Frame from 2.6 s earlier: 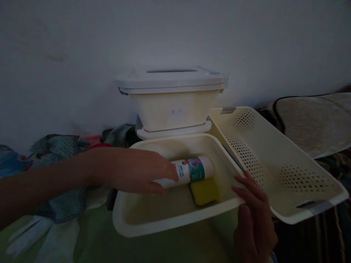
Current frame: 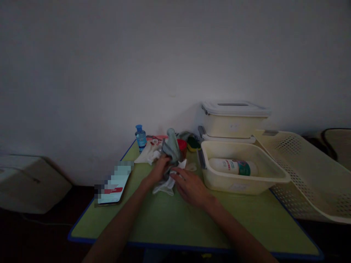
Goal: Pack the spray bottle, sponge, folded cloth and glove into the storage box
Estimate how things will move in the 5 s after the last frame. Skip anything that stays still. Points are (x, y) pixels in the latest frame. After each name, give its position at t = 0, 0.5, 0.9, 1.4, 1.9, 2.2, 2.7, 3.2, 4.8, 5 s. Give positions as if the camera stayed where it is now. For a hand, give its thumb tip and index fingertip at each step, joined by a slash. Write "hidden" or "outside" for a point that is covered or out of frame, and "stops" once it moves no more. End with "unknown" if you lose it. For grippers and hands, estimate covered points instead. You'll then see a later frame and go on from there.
green cleaning cloth: (171, 148) (182, 164) (182, 166) (183, 167) (183, 166) (183, 166) (183, 166) (183, 167) (180, 173) (181, 170)
white rubber glove: (174, 175) (169, 188) (169, 188) (169, 188) (169, 188) (169, 188) (169, 188) (169, 188) (187, 157) (188, 156)
translucent off-white glove: (163, 187) (163, 187) (163, 187) (163, 187) (163, 187) (163, 187) (163, 187) (163, 187) (177, 156) (179, 154)
clear spray bottle with white nozzle: (156, 153) (163, 146) (163, 148) (168, 150) (171, 146) stops
cream rubber glove: (146, 153) (146, 153) (146, 153) (146, 153) (152, 153) (153, 149) (156, 148) stops
left hand: (173, 163)/(173, 157) (172, 164)/(169, 155) (157, 159)/(157, 149) (170, 162)/(167, 152) (156, 160)/(153, 154) (147, 153)/(149, 148) (153, 157)/(151, 143) (171, 174)/(170, 174) (181, 154)/(181, 150) (174, 159)/(177, 154)
right hand: (178, 182)/(169, 176) (178, 179)/(176, 171) (178, 179)/(177, 173) (178, 179)/(177, 173) (178, 178)/(177, 173) (178, 178)/(177, 174) (178, 179)/(176, 173) (181, 179)/(178, 165) (172, 191)/(168, 189) (173, 188)/(169, 187)

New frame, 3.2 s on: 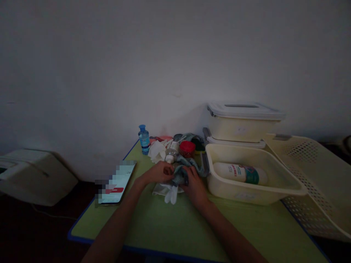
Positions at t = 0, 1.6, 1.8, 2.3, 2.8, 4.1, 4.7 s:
green cleaning cloth: (185, 170) (183, 176) (184, 173) (185, 175) (169, 177) (183, 159) (189, 171)
white rubber glove: (171, 194) (190, 160) (191, 159) (190, 164) stops
translucent off-white glove: (160, 189) (180, 158) (181, 157) (172, 161) stops
left hand: (173, 177)/(172, 176) (184, 156)/(185, 152) (177, 161)/(180, 156) (174, 176)/(175, 180) (157, 161)/(154, 168) (160, 161)/(158, 152) (164, 143)/(163, 142)
right hand: (183, 183)/(180, 168) (173, 195)/(169, 192) (174, 192)/(171, 191) (175, 188)/(171, 186) (188, 180)/(178, 179) (212, 143)/(210, 145) (202, 145)/(208, 142)

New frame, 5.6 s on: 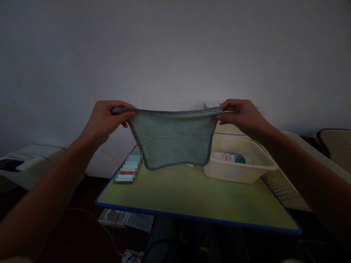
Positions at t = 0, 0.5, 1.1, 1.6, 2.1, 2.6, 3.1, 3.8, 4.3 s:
green cleaning cloth: (174, 138) (171, 146) (168, 146) (173, 181) (172, 188) (172, 188) (175, 187) stops
left hand: (137, 114)/(136, 111) (136, 119)/(135, 118) (141, 126)/(141, 125) (137, 193)/(144, 198) (173, 171)/(177, 170) (175, 172)/(177, 164) (179, 176)/(179, 166) (176, 170)/(176, 158) (177, 170)/(175, 157)
right hand: (213, 118)/(219, 116) (208, 122)/(212, 123) (203, 129)/(204, 128) (208, 200)/(204, 207) (177, 169)/(172, 170) (178, 168)/(176, 162) (179, 167)/(184, 157) (180, 168)/(178, 162) (178, 169)/(180, 158)

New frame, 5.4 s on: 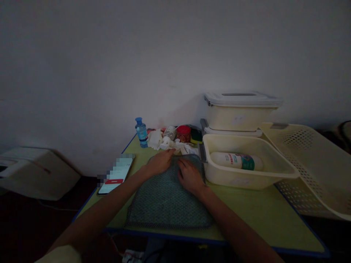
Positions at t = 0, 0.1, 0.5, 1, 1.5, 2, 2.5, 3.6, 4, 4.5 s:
green cleaning cloth: (170, 194) (170, 194) (172, 192) (171, 191) (172, 191) (172, 192) (172, 190) (172, 215) (172, 203) (170, 202)
left hand: (170, 157)/(176, 150) (168, 163)/(174, 153) (167, 172)/(168, 160) (167, 187)/(167, 172) (159, 220)/(169, 199) (155, 238)/(169, 207) (140, 234)/(157, 215) (113, 244)/(124, 247) (141, 189)/(144, 189) (141, 179)/(140, 183)
right hand: (179, 171)/(176, 162) (180, 170)/(176, 161) (176, 171)/(179, 159) (173, 184)/(175, 170) (181, 219)/(176, 193) (200, 230)/(184, 213) (207, 208)/(193, 203) (227, 257)/outside (211, 195)/(210, 199) (205, 186)/(202, 186)

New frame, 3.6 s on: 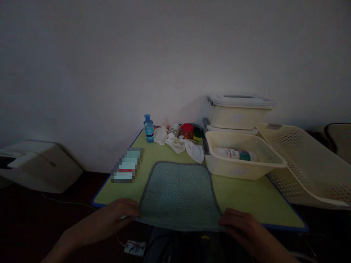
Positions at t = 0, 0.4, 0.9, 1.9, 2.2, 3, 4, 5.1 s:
green cleaning cloth: (180, 196) (179, 187) (176, 189) (177, 190) (178, 191) (177, 191) (177, 190) (179, 188)
left hand: (132, 217)/(140, 221) (152, 176)/(154, 176) (150, 169)/(149, 172) (152, 169)/(153, 170) (152, 169)/(152, 169) (150, 165)/(143, 159) (172, 185)/(171, 171) (169, 184)/(168, 169)
right hand: (225, 227)/(218, 232) (213, 181)/(212, 185) (207, 176)/(204, 176) (205, 175)/(204, 177) (205, 174)/(204, 174) (206, 173)/(205, 174) (179, 185)/(185, 171) (187, 188)/(191, 171)

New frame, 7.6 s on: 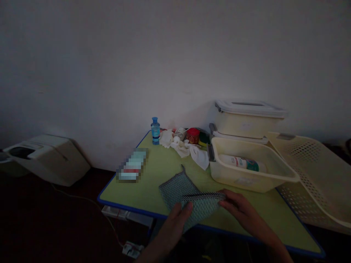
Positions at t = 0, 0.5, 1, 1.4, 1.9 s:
green cleaning cloth: (189, 199) (185, 198) (183, 195) stops
left hand: (190, 201)/(193, 206) (172, 188)/(171, 185) (166, 183)/(168, 183) (164, 182)/(168, 181) (163, 182)/(168, 173)
right hand: (217, 199)/(217, 204) (190, 179)/(195, 185) (186, 178)/(188, 181) (185, 177)/(187, 179) (184, 175)/(183, 172)

